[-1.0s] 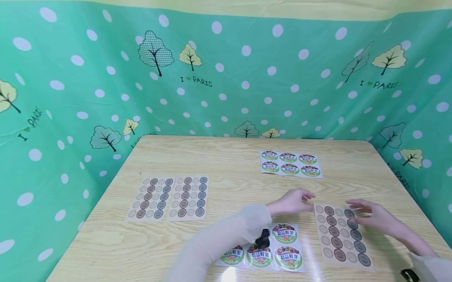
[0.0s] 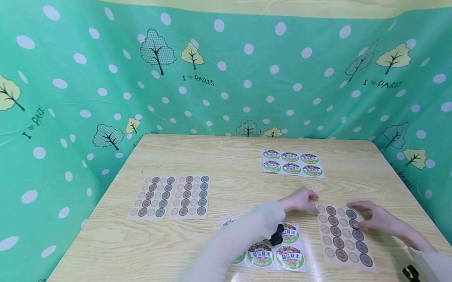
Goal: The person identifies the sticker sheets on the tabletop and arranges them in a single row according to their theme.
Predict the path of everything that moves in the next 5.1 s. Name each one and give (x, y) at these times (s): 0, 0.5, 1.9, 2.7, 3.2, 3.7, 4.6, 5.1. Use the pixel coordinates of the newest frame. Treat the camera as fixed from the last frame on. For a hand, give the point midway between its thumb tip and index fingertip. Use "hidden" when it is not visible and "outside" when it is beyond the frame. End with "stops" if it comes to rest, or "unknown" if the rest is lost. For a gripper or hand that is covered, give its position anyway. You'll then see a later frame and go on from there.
brown sheet of small round stickers: (343, 235) (343, 235) (344, 235) (345, 232) (337, 227) (327, 220) (300, 209) (282, 203)
left hand: (318, 207) (319, 210) (318, 215) (324, 211) (319, 203) (307, 195) (279, 186) (262, 182)
right hand: (351, 217) (351, 219) (352, 219) (354, 208) (347, 202) (336, 196) (310, 186) (292, 181)

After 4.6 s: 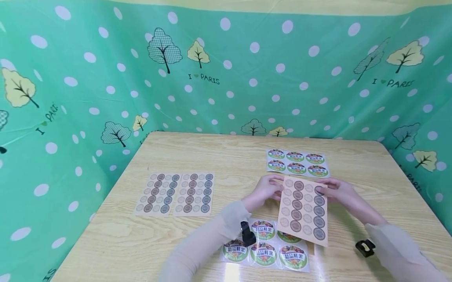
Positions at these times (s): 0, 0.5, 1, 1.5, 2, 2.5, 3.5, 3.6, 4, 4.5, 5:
brown sheet of small round stickers: (304, 209) (286, 203) (271, 200) (259, 196) (248, 193) (241, 190) (234, 191) stops
left hand: (284, 186) (267, 182) (253, 180) (241, 177) (230, 176) (224, 173) (216, 175) stops
right hand: (315, 186) (297, 181) (282, 178) (269, 174) (258, 172) (250, 169) (242, 173) (241, 173) (240, 173) stops

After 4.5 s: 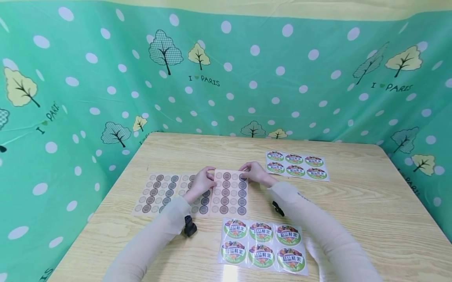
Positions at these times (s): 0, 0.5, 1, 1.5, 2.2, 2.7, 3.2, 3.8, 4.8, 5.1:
left hand: (212, 177) (213, 178) (213, 179) (214, 179) (215, 177) (219, 183) (221, 192) (224, 203) (224, 219) (225, 222)
right hand: (238, 175) (237, 176) (237, 178) (237, 178) (236, 177) (240, 177) (250, 186) (262, 198) (282, 219) (285, 224)

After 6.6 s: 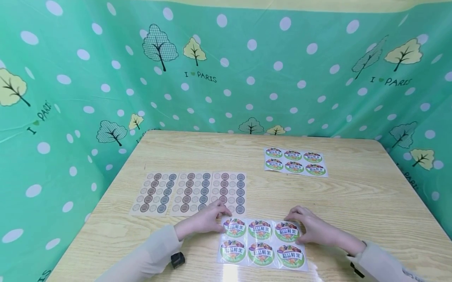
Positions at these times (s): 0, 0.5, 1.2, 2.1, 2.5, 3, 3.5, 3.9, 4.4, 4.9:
white sheet of six fruit stickers: (261, 241) (260, 242) (261, 241) (261, 241) (264, 240) (267, 236) (271, 228) (275, 222) (279, 214) (282, 207)
left hand: (226, 226) (225, 227) (224, 228) (225, 226) (227, 225) (230, 221) (234, 213) (237, 207) (242, 199) (246, 192)
right hand: (288, 233) (288, 234) (289, 232) (290, 227) (293, 223) (295, 218) (302, 211) (306, 206) (311, 198) (315, 192)

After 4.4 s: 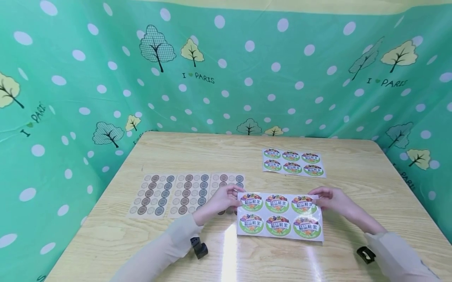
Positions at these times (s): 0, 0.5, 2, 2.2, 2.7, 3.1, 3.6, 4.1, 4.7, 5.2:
white sheet of six fruit stickers: (278, 215) (281, 208) (281, 203) stops
left hand: (241, 200) (245, 193) (247, 189) (247, 189) (248, 188) (248, 188) (248, 189) (247, 189) (247, 180) (255, 171)
right hand: (310, 199) (314, 193) (312, 189) (312, 189) (312, 190) (312, 190) (311, 190) (311, 190) (318, 184) (319, 177)

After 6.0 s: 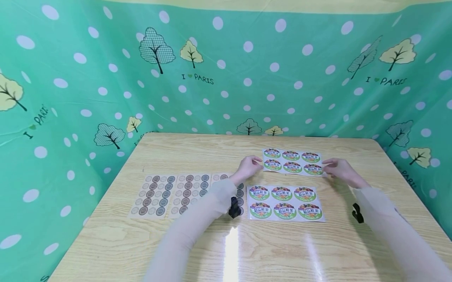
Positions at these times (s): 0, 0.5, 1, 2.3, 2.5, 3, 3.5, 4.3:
right hand: (323, 167) (323, 161) (321, 158) (318, 156) stops

